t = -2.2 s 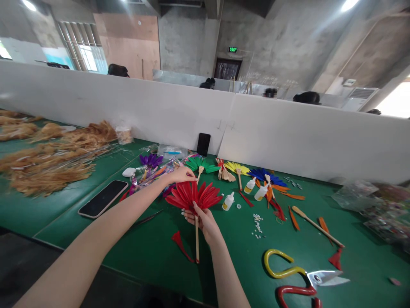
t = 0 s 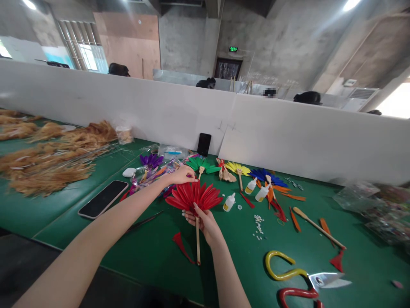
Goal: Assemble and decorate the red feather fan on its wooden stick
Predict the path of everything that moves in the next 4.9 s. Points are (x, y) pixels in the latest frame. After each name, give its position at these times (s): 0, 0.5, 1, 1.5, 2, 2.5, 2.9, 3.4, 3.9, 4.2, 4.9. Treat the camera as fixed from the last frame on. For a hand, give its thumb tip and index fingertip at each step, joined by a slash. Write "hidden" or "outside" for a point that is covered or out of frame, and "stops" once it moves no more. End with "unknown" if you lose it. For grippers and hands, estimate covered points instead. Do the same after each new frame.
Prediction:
left hand: (198, 181)/(192, 183) (199, 180)/(192, 183) (198, 180)/(192, 182) (198, 180)/(193, 183) (201, 182)/(196, 183) (201, 184)/(196, 184) (200, 184)/(196, 184) (201, 185)/(196, 184) (202, 184)/(197, 183) (195, 169)/(195, 168) (187, 226)/(189, 228)
right hand: (194, 204)/(189, 207) (190, 210)/(187, 208) (188, 215)/(187, 208) (188, 214)/(186, 209) (191, 208)/(188, 208) (191, 207)/(187, 209) (191, 207)/(187, 209) (190, 207)/(187, 209) (192, 206)/(187, 208) (192, 205)/(188, 208) (183, 216)/(185, 202)

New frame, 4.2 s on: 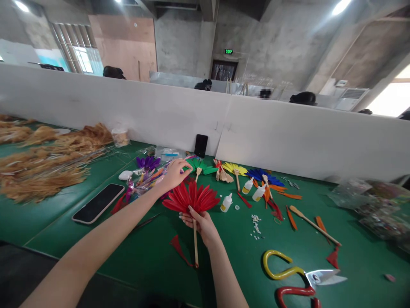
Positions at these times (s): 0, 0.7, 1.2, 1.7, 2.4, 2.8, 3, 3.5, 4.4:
red feather fan with wooden handle and tassel: (192, 204) (189, 202) (183, 208) (190, 214) (195, 214) (193, 203) (197, 192) stops
left hand: (191, 171)/(192, 170) (184, 228)/(186, 230) (185, 244)/(189, 248) (189, 253)/(193, 254) (196, 219)/(197, 224) (195, 208)/(197, 210) (199, 195)/(201, 198) stops
right hand: (190, 207)/(185, 210) (180, 218)/(182, 204) (178, 236)/(180, 217) (182, 234)/(184, 228) (186, 231)/(184, 231) (205, 241)/(202, 238) (234, 179)/(229, 183) (209, 169)/(209, 174) (210, 171)/(210, 177)

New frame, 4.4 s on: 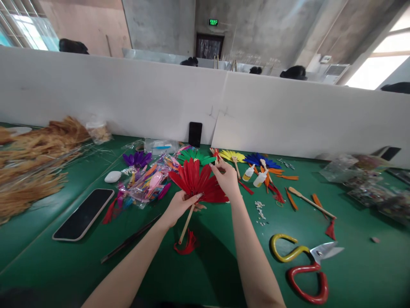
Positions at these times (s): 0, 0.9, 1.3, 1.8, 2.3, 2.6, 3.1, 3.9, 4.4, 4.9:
left hand: (202, 195)/(201, 195) (200, 194)/(199, 192) (200, 195)/(199, 193) (199, 193)/(198, 193) (197, 191)/(197, 192) (193, 187)/(197, 193) (197, 190)/(196, 191) (197, 193)/(196, 190) stops
right hand: (211, 164)/(211, 170) (209, 166)/(209, 170) (209, 167)/(208, 171) (212, 166)/(210, 168) (226, 160)/(227, 164) (224, 160)/(225, 163) (221, 162)/(218, 165) (203, 169)/(206, 172) (203, 169)/(206, 173) (200, 171)/(206, 172)

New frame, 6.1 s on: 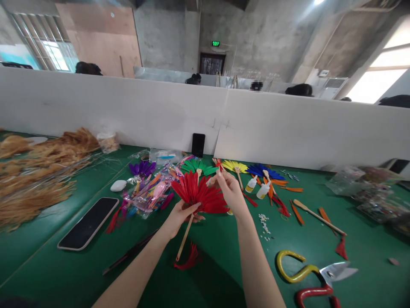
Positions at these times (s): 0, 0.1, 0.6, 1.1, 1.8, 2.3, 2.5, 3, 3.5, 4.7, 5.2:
right hand: (216, 173)/(213, 183) (213, 177)/(214, 182) (218, 173)/(215, 182) (215, 175)/(215, 179) (222, 170)/(216, 181) (215, 176)/(215, 180) (213, 178)/(215, 179) (213, 179)/(213, 176) stops

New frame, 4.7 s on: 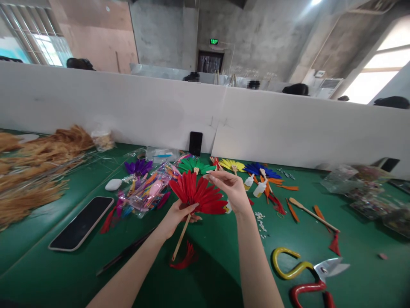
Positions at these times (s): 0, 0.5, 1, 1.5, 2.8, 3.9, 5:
left hand: (199, 205)/(195, 203) (198, 204)/(195, 203) (198, 204)/(196, 203) (198, 204)/(196, 202) (198, 205)/(195, 202) (204, 210)/(202, 207) (204, 210)/(203, 208)

